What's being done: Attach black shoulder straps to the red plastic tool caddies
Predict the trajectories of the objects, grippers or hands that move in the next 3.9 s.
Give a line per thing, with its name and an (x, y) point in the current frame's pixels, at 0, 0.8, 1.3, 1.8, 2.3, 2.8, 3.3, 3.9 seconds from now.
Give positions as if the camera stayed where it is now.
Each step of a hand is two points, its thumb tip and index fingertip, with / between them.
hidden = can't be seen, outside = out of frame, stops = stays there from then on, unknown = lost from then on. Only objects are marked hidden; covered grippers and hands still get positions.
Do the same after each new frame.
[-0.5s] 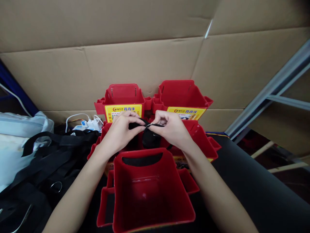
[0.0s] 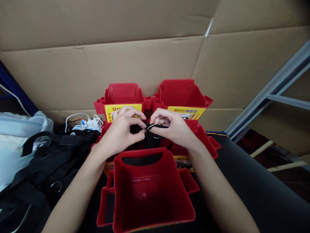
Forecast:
left hand: (144, 131)/(146, 130) (145, 132)/(149, 123) (133, 120)/(136, 121) (146, 131)/(149, 128) (146, 133)/(145, 131) (144, 123)/(142, 130) (145, 126)/(143, 125) (142, 125)/(132, 129)
right hand: (149, 127)/(153, 125) (151, 131)/(150, 132) (156, 127)/(159, 131) (152, 137)/(150, 133) (152, 127)/(147, 126) (152, 119)/(151, 119) (148, 129)/(150, 130) (148, 124)/(150, 123)

